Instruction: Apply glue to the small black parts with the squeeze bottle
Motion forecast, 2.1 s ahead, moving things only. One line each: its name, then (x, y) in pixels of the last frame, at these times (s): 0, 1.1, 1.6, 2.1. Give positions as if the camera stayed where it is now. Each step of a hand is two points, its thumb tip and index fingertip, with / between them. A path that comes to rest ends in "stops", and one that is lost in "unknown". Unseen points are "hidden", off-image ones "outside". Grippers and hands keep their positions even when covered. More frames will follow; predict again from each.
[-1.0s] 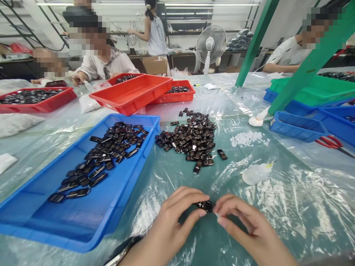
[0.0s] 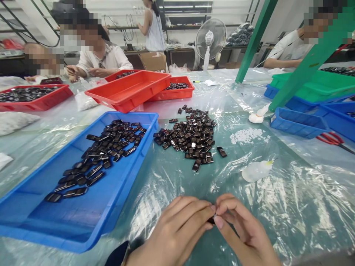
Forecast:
small black plastic part: (212, 220) (222, 244) hidden hidden
left hand: (210, 224)/(220, 214) (218, 254)/(228, 234) (78, 193)/(87, 171) (180, 147)/(176, 138)

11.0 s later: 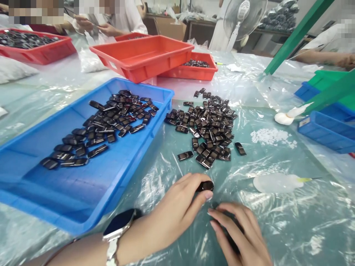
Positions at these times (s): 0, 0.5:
small black plastic part: (205, 186) (215, 200)
left hand: (209, 190)/(214, 188) (219, 207)/(221, 200)

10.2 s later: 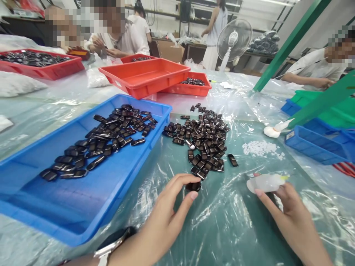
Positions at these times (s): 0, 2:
translucent glue squeeze bottle: (265, 183) (272, 189)
left hand: (192, 190)/(200, 183) (163, 180)/(187, 158)

